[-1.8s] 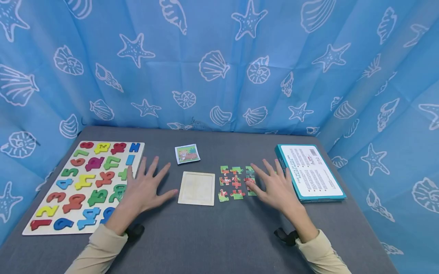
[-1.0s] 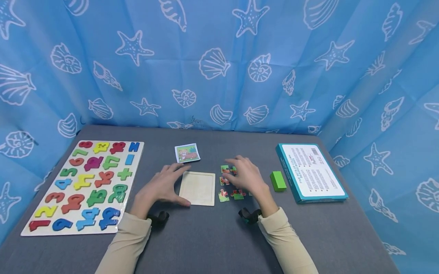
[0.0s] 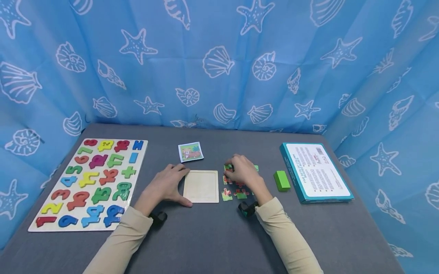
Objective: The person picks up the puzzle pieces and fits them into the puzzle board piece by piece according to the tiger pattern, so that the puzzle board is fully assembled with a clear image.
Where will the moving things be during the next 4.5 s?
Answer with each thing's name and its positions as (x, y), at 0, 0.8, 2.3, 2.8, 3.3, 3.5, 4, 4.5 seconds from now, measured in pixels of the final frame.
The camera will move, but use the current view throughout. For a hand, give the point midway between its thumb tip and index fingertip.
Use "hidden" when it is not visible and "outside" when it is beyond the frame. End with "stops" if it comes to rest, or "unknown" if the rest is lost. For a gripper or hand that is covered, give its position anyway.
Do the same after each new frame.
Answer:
green and orange corner puzzle piece: (228, 167) (219, 167) (195, 176) stops
right hand: (228, 170) (218, 168) (193, 179) (194, 180) (194, 180) (194, 180) (195, 179) (209, 171)

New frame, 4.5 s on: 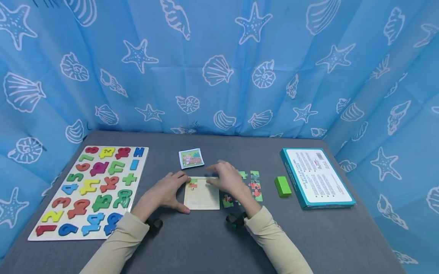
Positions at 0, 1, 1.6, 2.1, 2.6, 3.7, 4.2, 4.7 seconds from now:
light green edge puzzle piece: (244, 174) (241, 174) (241, 174) (239, 173) (230, 173) (201, 182) stops
right hand: (210, 176) (241, 175) (240, 174) (237, 173) (226, 172) (199, 185) stops

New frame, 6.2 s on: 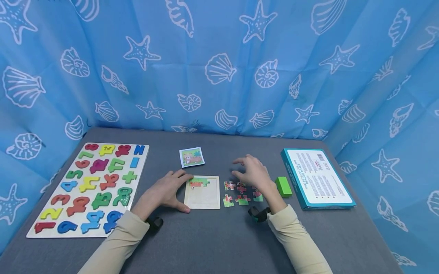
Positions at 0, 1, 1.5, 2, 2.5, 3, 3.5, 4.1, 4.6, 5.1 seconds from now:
green and teal corner puzzle piece: hidden (255, 173) (255, 173) (253, 171) (244, 171) (229, 173) (213, 179) (209, 182) stops
right hand: (236, 169) (254, 174) (255, 173) (253, 171) (243, 171) (227, 173) (212, 179) (209, 183) stops

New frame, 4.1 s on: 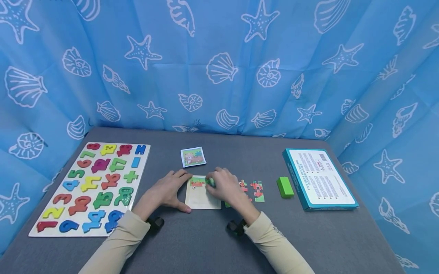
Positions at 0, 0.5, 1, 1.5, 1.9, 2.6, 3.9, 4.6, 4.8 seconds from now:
right hand: (210, 183) (212, 184) (212, 184) (211, 184) (214, 182) (225, 181) (230, 187) (227, 186) (223, 185)

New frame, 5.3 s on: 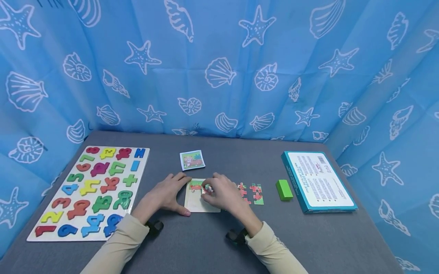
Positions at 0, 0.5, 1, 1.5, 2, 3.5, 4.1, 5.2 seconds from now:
pink and white edge puzzle piece: (207, 189) (196, 192) stops
orange-red center puzzle piece: (243, 189) (243, 189) (243, 189) (243, 189) (243, 189) hidden (242, 189) (233, 188)
right hand: (206, 192) (194, 196) (194, 195) (193, 194) (194, 195) (220, 188) (238, 190) (231, 188)

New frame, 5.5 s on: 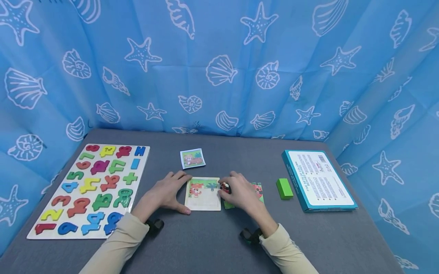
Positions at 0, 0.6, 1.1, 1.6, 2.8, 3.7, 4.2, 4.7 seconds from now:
orange-red center puzzle piece: (225, 187) (210, 191) (205, 192) stops
right hand: (222, 188) (208, 194) (203, 195) stops

